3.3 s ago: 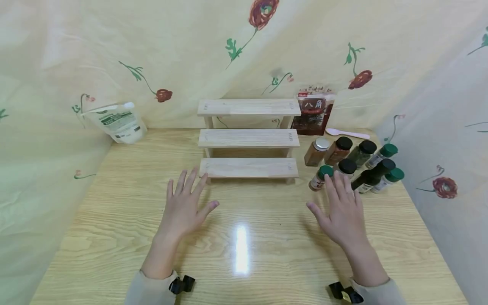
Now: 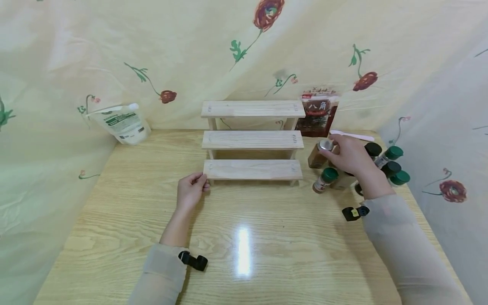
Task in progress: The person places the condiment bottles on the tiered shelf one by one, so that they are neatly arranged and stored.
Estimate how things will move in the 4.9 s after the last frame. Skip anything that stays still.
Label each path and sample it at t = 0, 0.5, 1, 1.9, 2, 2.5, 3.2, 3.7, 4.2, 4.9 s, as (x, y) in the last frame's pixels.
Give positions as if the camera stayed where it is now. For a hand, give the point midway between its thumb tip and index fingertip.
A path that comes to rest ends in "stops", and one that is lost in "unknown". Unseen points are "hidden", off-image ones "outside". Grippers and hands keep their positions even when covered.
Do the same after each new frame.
silver-lidded jar of brown spice: (319, 154) (320, 154) (321, 154) (318, 128) (315, 126) (301, 115) (278, 102) (258, 100) (238, 95) (219, 95)
right hand: (332, 145) (330, 149) (333, 146) (331, 120) (329, 118) (314, 107) (290, 92) (267, 89) (247, 84) (224, 82)

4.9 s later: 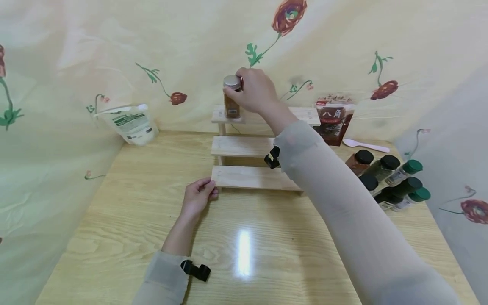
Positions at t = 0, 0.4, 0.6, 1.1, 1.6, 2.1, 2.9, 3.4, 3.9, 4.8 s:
black-lidded jar of red spice: (358, 164) (358, 164) (358, 164) (358, 164) (358, 164) (358, 164) (358, 164) (364, 166) (364, 165) (365, 156)
right hand: (237, 86) (241, 86) (249, 92) (278, 110) (300, 130) (329, 135) (363, 147) (373, 153) (371, 155) (369, 148)

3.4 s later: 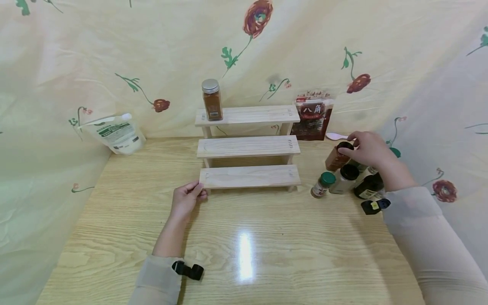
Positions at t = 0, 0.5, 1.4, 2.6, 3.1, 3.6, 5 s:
black-lidded jar of red spice: (339, 157) (339, 157) (338, 148) (319, 117) (306, 109) (290, 101) (248, 97)
right hand: (352, 145) (350, 147) (347, 140) (328, 108) (313, 100) (297, 91) (253, 87)

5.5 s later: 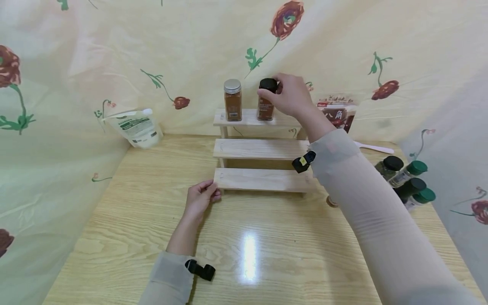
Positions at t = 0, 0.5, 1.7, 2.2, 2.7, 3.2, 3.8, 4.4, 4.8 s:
black-lidded jar of green herbs: (387, 168) (387, 168) (387, 168) (387, 168) (387, 168) (387, 168) (392, 170) (385, 168) (383, 154)
right hand: (272, 89) (290, 95) (346, 140) (368, 143) (387, 146) (397, 155) (400, 161) (391, 160) (391, 145)

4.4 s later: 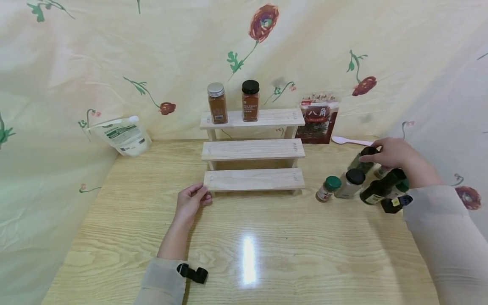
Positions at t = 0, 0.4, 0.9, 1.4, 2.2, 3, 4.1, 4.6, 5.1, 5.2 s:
black-lidded jar of green herbs: (363, 161) (360, 148) (352, 134) (345, 126) (322, 108) (296, 101) (286, 100) stops
right hand: (373, 154) (372, 139) (362, 124) (356, 117) (331, 99) (303, 90) (306, 90) (323, 109) (337, 122) (341, 124)

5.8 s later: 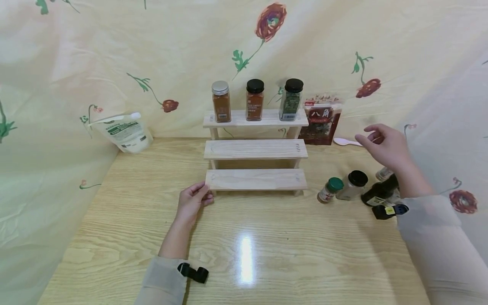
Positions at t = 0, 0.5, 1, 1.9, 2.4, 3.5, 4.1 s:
small green-capped spice shaker: (384, 173) (384, 173) (384, 173) (395, 163) (399, 148) (391, 137) (350, 137)
right hand: (368, 133) (387, 138) (406, 149) (404, 162) (405, 147) (385, 130) (354, 132)

